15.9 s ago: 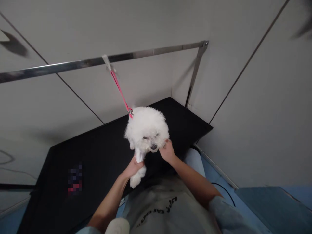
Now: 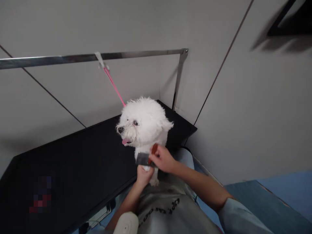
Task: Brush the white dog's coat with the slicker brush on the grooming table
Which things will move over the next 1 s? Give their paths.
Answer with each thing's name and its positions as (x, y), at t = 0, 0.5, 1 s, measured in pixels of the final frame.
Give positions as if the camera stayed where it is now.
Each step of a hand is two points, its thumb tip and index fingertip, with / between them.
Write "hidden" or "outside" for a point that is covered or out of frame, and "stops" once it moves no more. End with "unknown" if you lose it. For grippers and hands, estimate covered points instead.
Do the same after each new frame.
white fluffy dog: (146, 133) (146, 126) (149, 128)
orange-handled slicker brush: (148, 157) (152, 151) (160, 131)
left hand: (153, 164)/(151, 163) (156, 162)/(154, 160) (158, 161)/(154, 156)
right hand: (153, 151)/(154, 149) (155, 147)/(157, 144) (158, 142)/(158, 140)

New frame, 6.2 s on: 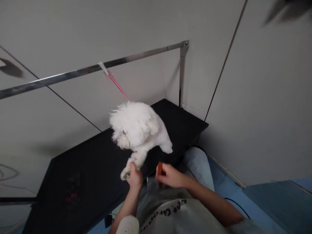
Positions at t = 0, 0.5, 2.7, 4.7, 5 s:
white fluffy dog: (141, 133) (135, 133) (138, 137) (150, 126) (154, 122)
orange-handled slicker brush: (157, 175) (151, 146) (138, 165) (157, 138) (151, 142)
left hand: (132, 161)/(132, 159) (116, 172)/(120, 165) (124, 178)/(132, 176) (182, 120)/(168, 122) (181, 109)/(167, 112)
right hand: (154, 177)/(155, 176) (147, 155)/(150, 153) (141, 162)/(144, 159) (154, 142)/(156, 142) (151, 142)/(151, 145)

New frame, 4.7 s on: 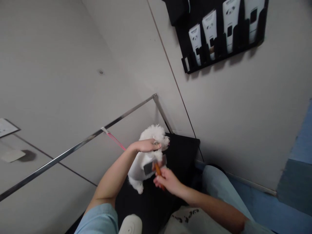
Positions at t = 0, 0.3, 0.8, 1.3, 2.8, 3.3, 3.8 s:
white fluffy dog: (145, 158) (148, 154) (140, 154) (130, 156) (138, 152) (147, 141) (143, 136)
orange-handled slicker brush: (156, 167) (153, 174) (152, 157) (141, 182) (152, 162) (149, 168) (146, 151)
left hand: (164, 145)/(157, 150) (162, 137)/(155, 143) (151, 130)/(149, 140) (120, 125)/(121, 137) (154, 147)/(151, 151) (155, 142)/(152, 148) (146, 128)/(143, 134)
right hand: (154, 172)/(156, 172) (153, 174)/(154, 177) (151, 170)/(150, 171) (141, 180)/(143, 184) (153, 179)/(152, 182) (148, 171)/(150, 175) (148, 160)/(149, 163)

